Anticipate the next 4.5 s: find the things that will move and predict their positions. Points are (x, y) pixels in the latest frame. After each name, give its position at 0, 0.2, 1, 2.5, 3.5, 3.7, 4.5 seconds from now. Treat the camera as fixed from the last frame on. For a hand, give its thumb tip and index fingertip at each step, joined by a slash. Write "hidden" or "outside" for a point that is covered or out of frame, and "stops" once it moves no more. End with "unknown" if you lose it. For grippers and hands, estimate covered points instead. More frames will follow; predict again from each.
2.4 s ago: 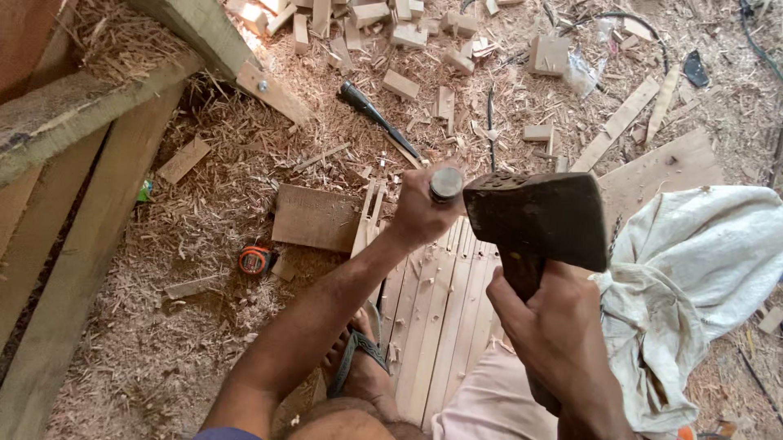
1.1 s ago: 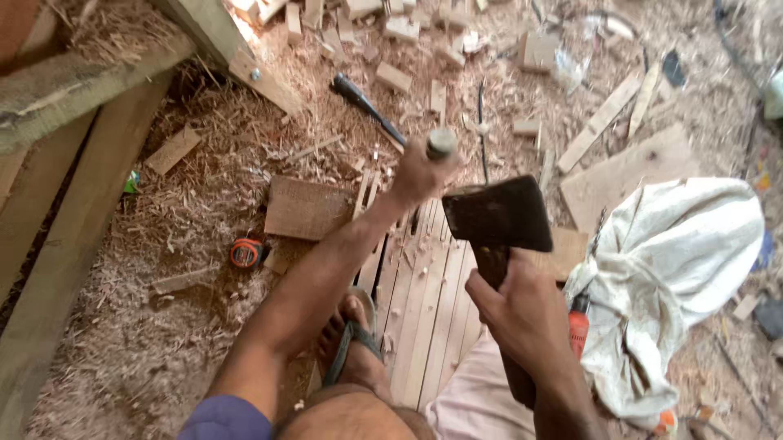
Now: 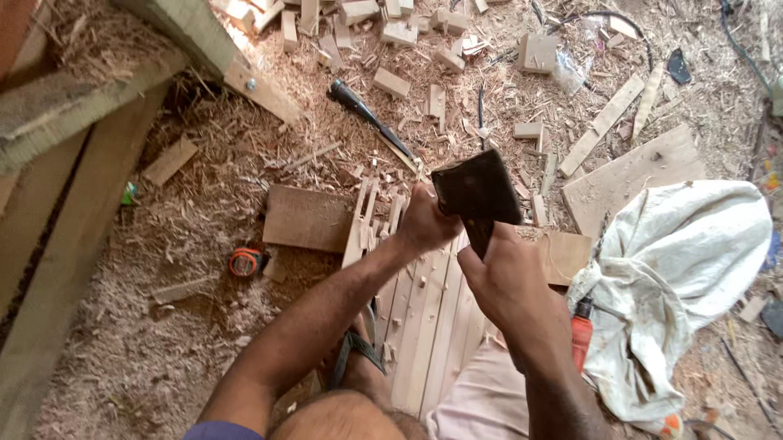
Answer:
hatchet with dark head and wooden handle: (481, 226) (494, 264) (475, 225) (486, 273) (480, 345) (497, 342) (486, 307)
wide chisel with metal-ringed wooden handle: (448, 161) (451, 160) hidden (443, 205) (434, 216) (434, 224) hidden
left hand: (473, 196)/(471, 199) (472, 173)/(464, 178) (469, 201)/(467, 204) (473, 194)/(466, 192) (471, 215)/(454, 222) (470, 225)/(452, 231) (446, 266)/(445, 251)
right hand: (466, 248)/(484, 229) (478, 282)/(498, 273) (460, 247)/(480, 238) (467, 289)/(482, 288) (457, 358)/(460, 362) (472, 347)/(475, 355) (467, 310)/(476, 292)

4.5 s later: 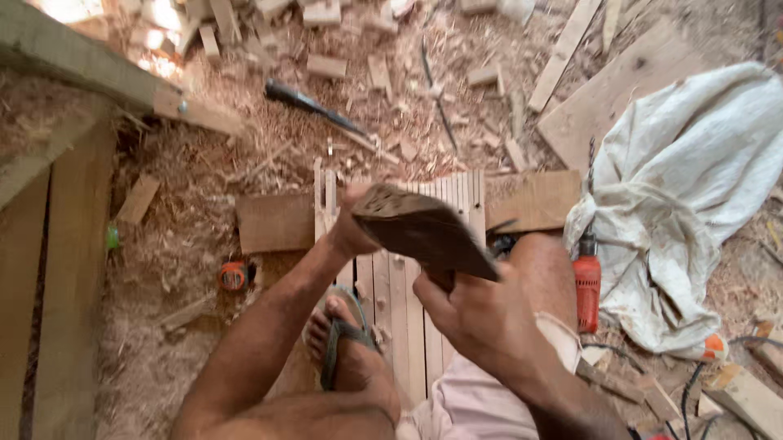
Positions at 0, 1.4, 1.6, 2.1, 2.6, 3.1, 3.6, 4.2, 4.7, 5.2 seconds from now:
hatchet with dark head and wooden handle: (438, 263) (482, 258) (407, 212) (446, 252) (473, 253) (464, 257) (458, 274) (453, 289) (457, 295) (452, 291)
wide chisel with metal-ringed wooden handle: hidden (381, 179) (380, 179) (380, 178) (379, 178) (375, 209) (374, 116) (228, 107) (262, 102) (262, 102)
narrow black chisel with wooden butt: (316, 109) (316, 109) (316, 109) (316, 109) (316, 109) (316, 109) (316, 109) (316, 109) (307, 99) (349, 82)
left hand: (411, 230)/(405, 214) (410, 164)/(399, 172) (410, 182)/(401, 183) (413, 209)/(405, 199) (402, 158)/(397, 169) (413, 207)/(410, 200) (400, 99)/(401, 113) (219, 63)/(191, 63) (300, 76)/(302, 84) (358, 34)/(361, 60)
right hand: (417, 271)/(426, 250) (453, 258)/(456, 225) (411, 232)/(424, 218) (418, 258)/(427, 225) (442, 262)/(452, 234) (425, 259)/(429, 242) (433, 281)/(438, 290) (433, 297)/(437, 308) (433, 304)/(440, 316) (430, 298)/(437, 310)

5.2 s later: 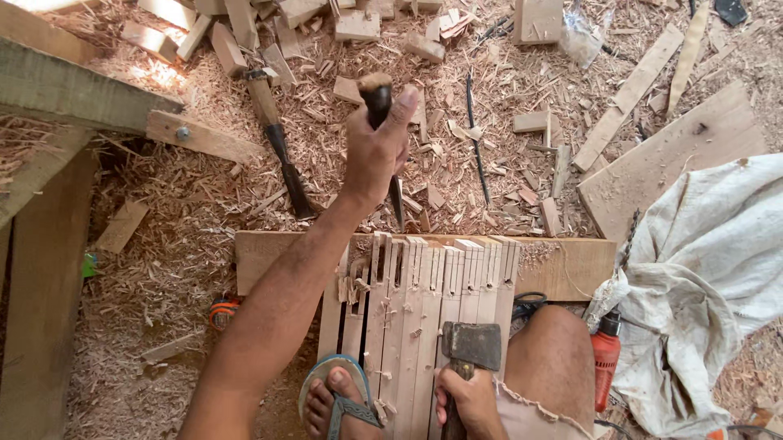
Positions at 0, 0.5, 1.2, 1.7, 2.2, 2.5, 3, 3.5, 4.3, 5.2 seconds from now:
hatchet with dark head and wooden handle: (464, 368) (468, 370) (496, 336) (449, 107) (561, 363) (524, 382) (631, 393) (460, 274) (601, 119) (508, 120)
narrow black chisel with wooden butt: (387, 153) (397, 160) (415, 163) (412, 188) (365, 200) (375, 224) (425, 231) (419, 205) (412, 170) (415, 179)
left hand: (407, 103)/(404, 124) (426, 124)/(421, 145) (447, 124)/(436, 143) (450, 154)/(442, 165) (410, 190)/(407, 204) (415, 200)/(398, 225) (460, 225)/(446, 238) (460, 246)/(457, 247) (448, 124)/(440, 141) (448, 135)/(444, 149)
right hand: (439, 372)/(445, 388) (441, 375)/(447, 388) (480, 342)/(489, 362) (464, 144)/(461, 128) (532, 373)/(542, 396) (500, 400)/(504, 396) (570, 400)/(583, 401) (460, 314)/(481, 303) (547, 165)/(560, 157) (489, 159)/(502, 156)

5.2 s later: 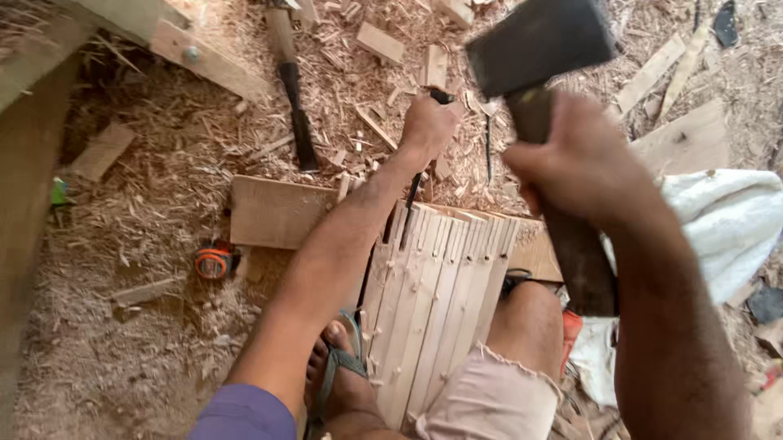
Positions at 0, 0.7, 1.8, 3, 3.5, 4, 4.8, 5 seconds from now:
hatchet with dark head and wooden handle: (541, 122) (573, 98) (502, 289) (444, 368) (442, 366) (441, 366) (443, 355) (442, 356)
narrow black chisel with wooden butt: (422, 161) (421, 174) (412, 168) (408, 175) (413, 195) (414, 266) (374, 160) (378, 237)
left hand: (461, 122)/(454, 136) (456, 132)/(452, 145) (433, 133)/(434, 140) (431, 145)/(432, 149) (445, 186)/(440, 202) (441, 249)/(434, 255) (410, 159)/(409, 180) (413, 218)/(407, 236)
right hand: (518, 156)/(528, 154) (503, 147)/(508, 145) (480, 308)/(486, 314) (425, 395)/(428, 395) (422, 397)/(427, 393) (422, 401)/(426, 394) (424, 374)/(430, 375) (422, 374)/(428, 375)

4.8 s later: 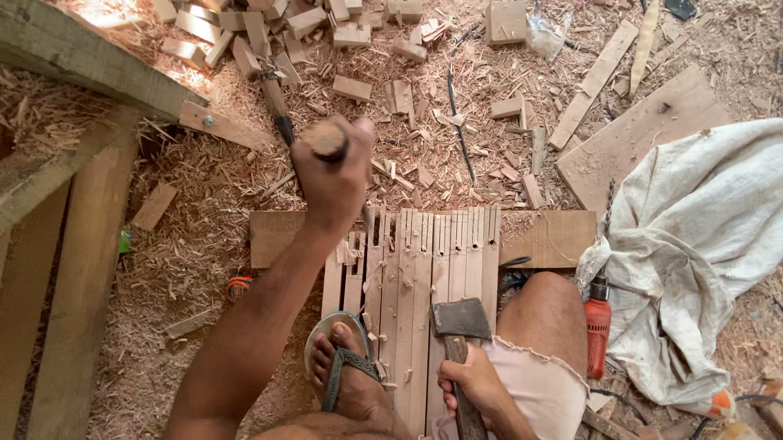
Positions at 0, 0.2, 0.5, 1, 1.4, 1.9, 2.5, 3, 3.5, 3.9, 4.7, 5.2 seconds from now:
hatchet with dark head and wooden handle: (458, 350) (456, 351) (458, 349) (458, 349) (464, 341) (462, 247) (407, 229) (423, 227) (476, 351) (503, 312) (468, 357) (432, 279)
narrow black chisel with wooden butt: (333, 153) (349, 218) (352, 218) (359, 218) (390, 235) (387, 214) (393, 219) (397, 223) (391, 266) (391, 230) (388, 307) (390, 288)
left hand: (363, 147)/(367, 166) (376, 197)/(377, 216) (379, 199)/(375, 219) (391, 199)/(385, 219) (419, 207)/(420, 222) (414, 197)/(412, 204) (419, 199)/(424, 210) (430, 234)/(424, 231) (420, 227)/(416, 246) (421, 211)/(410, 232) (423, 315)/(403, 327) (425, 248)/(429, 260)
right hand: (440, 371)/(446, 372) (438, 372)/(445, 373) (439, 369)/(446, 368) (439, 369)/(447, 365) (443, 357)/(452, 361) (427, 279)/(438, 260) (404, 255)/(420, 230) (419, 247)/(435, 248) (457, 368)/(463, 377) (471, 328)/(489, 355) (446, 371)/(451, 376) (424, 306)/(437, 316)

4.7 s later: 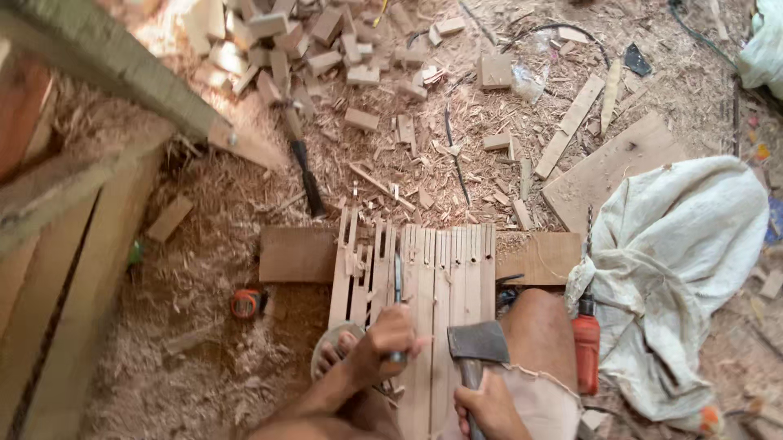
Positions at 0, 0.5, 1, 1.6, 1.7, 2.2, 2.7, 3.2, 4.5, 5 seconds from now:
hatchet with dark head and wooden handle: (472, 369) (440, 283) (467, 361) (458, 353) (458, 350) (458, 349) (459, 349) (460, 351) (467, 357) (468, 365)
narrow black chisel with wooden butt: (398, 312) (399, 296) (399, 283) (391, 286) (401, 281) (397, 287) (402, 288) (402, 290) (393, 172) (400, 168)
left hand: (432, 318)/(412, 332) (431, 258)/(434, 270) (429, 253)/(421, 266) (425, 263)/(409, 283) (420, 257)/(403, 285) (424, 258)/(408, 276) (425, 272)/(408, 289) (428, 258)/(412, 267) (419, 138)/(419, 155) (422, 154)/(421, 168)
right hand: (450, 385)/(456, 389) (433, 308)/(445, 318) (448, 378)/(456, 385) (447, 374)/(455, 380) (446, 375)/(453, 382) (447, 377)/(457, 384) (448, 379)/(451, 378) (450, 377)/(458, 386) (453, 388)/(459, 388) (455, 392)/(462, 392)

